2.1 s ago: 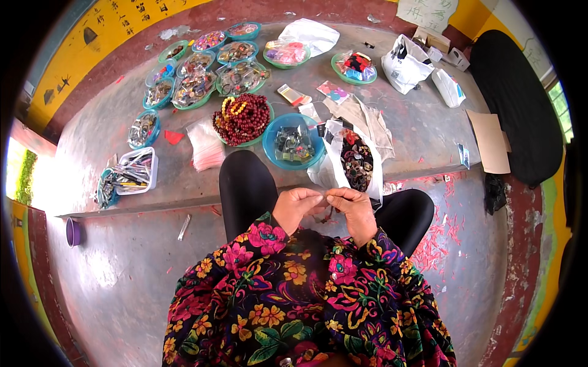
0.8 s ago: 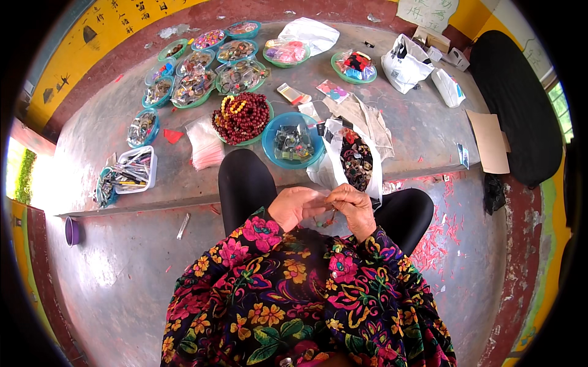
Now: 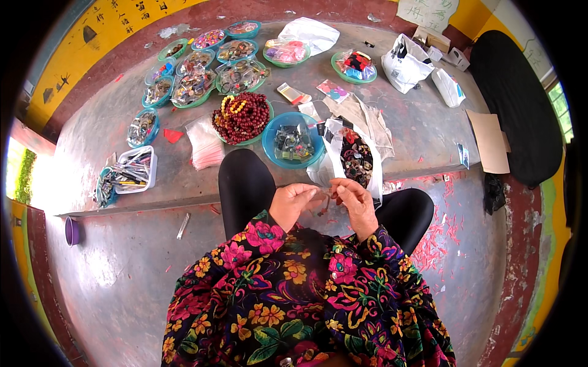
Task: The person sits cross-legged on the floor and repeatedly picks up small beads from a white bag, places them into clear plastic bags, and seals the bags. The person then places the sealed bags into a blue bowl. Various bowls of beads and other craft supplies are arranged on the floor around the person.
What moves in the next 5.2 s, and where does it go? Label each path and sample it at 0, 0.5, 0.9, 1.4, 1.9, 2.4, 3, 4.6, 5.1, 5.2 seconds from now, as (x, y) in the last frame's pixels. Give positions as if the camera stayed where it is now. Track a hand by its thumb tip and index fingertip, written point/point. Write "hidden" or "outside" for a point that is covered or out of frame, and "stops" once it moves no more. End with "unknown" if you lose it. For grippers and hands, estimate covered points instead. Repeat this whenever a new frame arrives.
brown hair tie with green bead: (322, 204) (326, 208) (327, 208) (322, 211) (322, 211) (319, 214) (319, 210) (318, 215) stops
left hand: (312, 191)/(319, 190) (316, 193)/(325, 194) (319, 195)/(324, 192) (322, 199)/(324, 202) (318, 197)/(322, 199) (318, 200)/(319, 202) (321, 202)/(324, 201) (322, 210)/(324, 210) stops
right hand: (338, 190)/(333, 184) (332, 195)/(330, 197) (333, 195)/(331, 197) (330, 200)/(331, 201) (332, 196)/(332, 196) (329, 201)/(329, 201) (331, 198)/(330, 197) (327, 204)/(328, 207) stops

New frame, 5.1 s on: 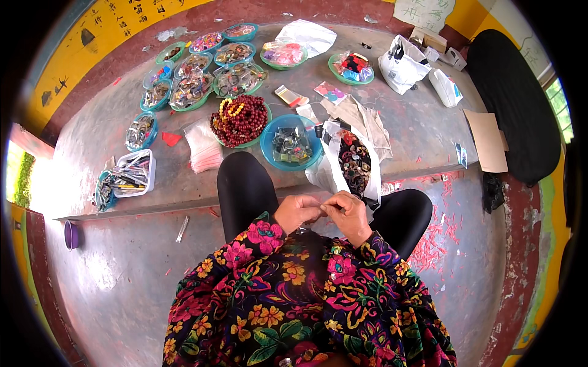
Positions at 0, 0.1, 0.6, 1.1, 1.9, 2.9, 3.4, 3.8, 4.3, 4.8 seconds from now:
small clear plastic bag: (319, 204) (319, 204) (319, 205) (321, 203) (325, 196) (329, 198) (330, 196) (330, 195) (328, 197) (329, 202)
brown hair tie with green bead: (317, 217) (317, 218) (317, 218) (325, 208) (330, 197) (330, 199) (333, 197) (332, 196) (330, 199) (330, 204)
left hand: (319, 212)/(322, 213) (319, 212)/(322, 213) (319, 211)/(322, 213) (318, 213)/(322, 212) (317, 205)/(321, 207) (313, 193)/(316, 200) (313, 194)/(318, 203) (313, 197)/(316, 203) (310, 190)/(317, 192) (311, 194)/(316, 197)
right hand: (325, 204)/(329, 205) (324, 206)/(329, 207) (325, 208)/(330, 207) (333, 196)/(336, 202) (348, 187)/(347, 197) (350, 189)/(346, 197) (353, 187)/(349, 195) (357, 186)/(352, 196) (346, 189)/(343, 196) (344, 191)/(341, 195)

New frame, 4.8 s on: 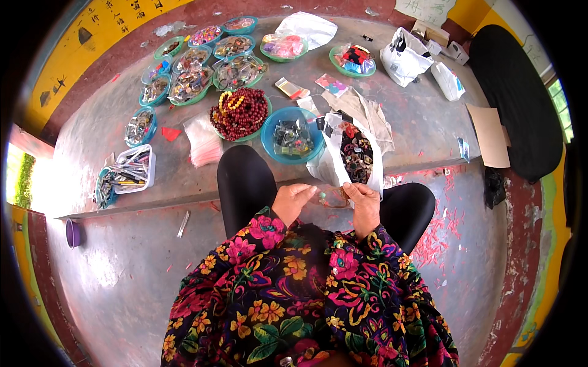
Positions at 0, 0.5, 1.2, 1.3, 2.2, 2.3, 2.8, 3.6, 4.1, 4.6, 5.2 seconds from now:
small clear plastic bag: (331, 196) (330, 195) (328, 180) (327, 181) (305, 178) (299, 163) (293, 137) hidden hidden hidden hidden
brown hair tie with green bead: (333, 198) (334, 194) (334, 183) (333, 184) (305, 178) (300, 163) hidden hidden hidden hidden hidden
bundle of clear bags with red strips: hidden hidden hidden hidden hidden hidden hidden (233, 171) (233, 171) (207, 172) (315, 188)
left hand: (313, 189)/(318, 192) (314, 190)/(318, 196) (298, 175)/(301, 180) (303, 179)/(304, 179) (289, 177)/(292, 179) (284, 166)/(288, 167) (300, 176)/(304, 180) (200, 198)/(205, 201) (236, 184)/(223, 183) (210, 187)/(204, 180) (314, 208)/(312, 186)
right hand: (347, 186)/(344, 189) (349, 183)/(345, 185) (347, 189)/(339, 191) (346, 190)/(338, 193) (340, 196)/(333, 195) (341, 197)/(334, 195) (336, 201)/(328, 203) (336, 207)/(330, 209) (339, 209)/(335, 211) (333, 204)/(328, 207) (332, 186)/(332, 187)

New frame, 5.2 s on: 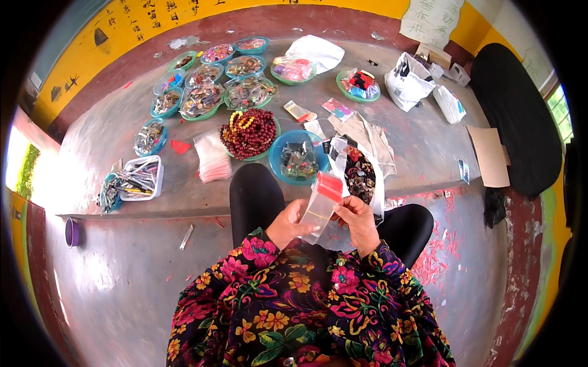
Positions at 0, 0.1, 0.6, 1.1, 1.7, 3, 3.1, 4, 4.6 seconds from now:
bundle of clear bags with red strips: (321, 207) (319, 211) (319, 213) (317, 214) (320, 214) (215, 178) (215, 190) (230, 184) hidden
clear plastic bag with red strip: hidden hidden hidden hidden hidden (337, 203) (334, 204) (327, 202) (330, 218)
left hand: (319, 226)/(318, 205) (318, 223)/(321, 205) (317, 220)/(321, 214) (315, 219)/(317, 211) (320, 232)/(323, 213) (219, 187)/(217, 178) (220, 196)/(217, 191) (270, 182)/(274, 182) (321, 210)/(325, 211)
right hand: (336, 205)/(336, 206) (336, 208)/(335, 210) (331, 209)/(335, 217) (328, 216)/(332, 214) (335, 210)/(334, 213) (354, 199)/(349, 202) (352, 200)/(347, 203) (345, 202)/(340, 207) (338, 216)/(334, 215)

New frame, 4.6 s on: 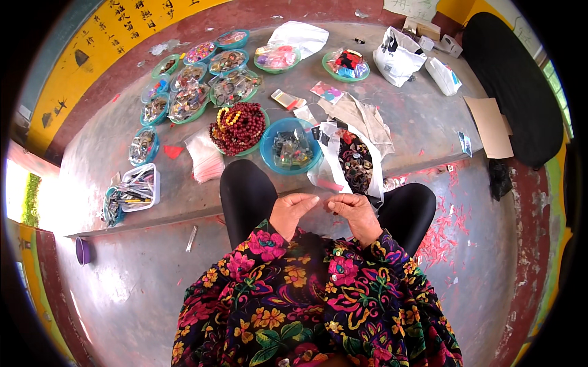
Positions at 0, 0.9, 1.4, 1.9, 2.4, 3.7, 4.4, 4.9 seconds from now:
clear plastic bag with red strip: (324, 207) (324, 209) (322, 199) (315, 193) (321, 201) (319, 206) stops
left hand: (313, 200)/(318, 200) (317, 206)/(320, 197) (327, 207)/(329, 198) (316, 198)/(324, 193) (319, 202)/(323, 196) (322, 207)/(327, 205) (322, 210)/(324, 196) (321, 215)/(324, 215)
right hand: (331, 204)/(327, 204) (332, 209)/(339, 211) (333, 203)/(343, 203) (325, 210)/(328, 199) (331, 209)/(330, 210) (328, 214)/(334, 214) (329, 207)/(330, 202) (331, 208)/(333, 200)

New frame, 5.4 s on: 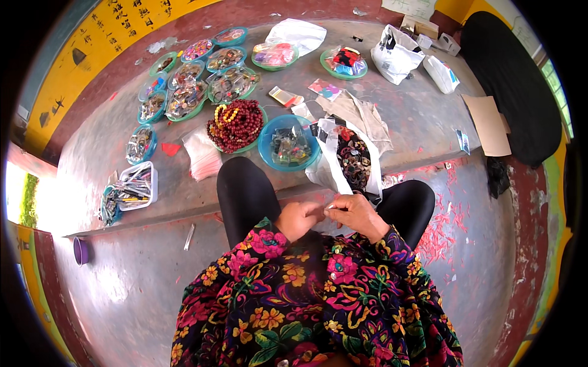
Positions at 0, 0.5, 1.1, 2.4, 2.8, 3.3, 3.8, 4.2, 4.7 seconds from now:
clear plastic bag with red strip: (317, 202) (321, 199) (314, 197) (293, 197) (298, 198) (310, 201) (312, 204) stops
dark hair tie with bead: hidden hidden hidden (350, 160) (352, 181) (327, 200) (322, 206) (326, 200) (320, 205)
left hand: (319, 216)/(323, 206) (312, 211)/(318, 203) (311, 203)/(317, 198) (295, 196)/(302, 193) (301, 192)/(309, 191) (310, 204)/(315, 199) (320, 212)/(325, 200) (322, 212)/(327, 199) (319, 206)/(325, 196)
right hand: (329, 213)/(325, 210) (323, 211)/(318, 206) (326, 211)/(317, 190) (352, 162)/(352, 159) (354, 182)/(355, 176) (325, 202)/(324, 195) (328, 204)/(324, 200) (329, 199)/(324, 188) (329, 204)/(324, 199)

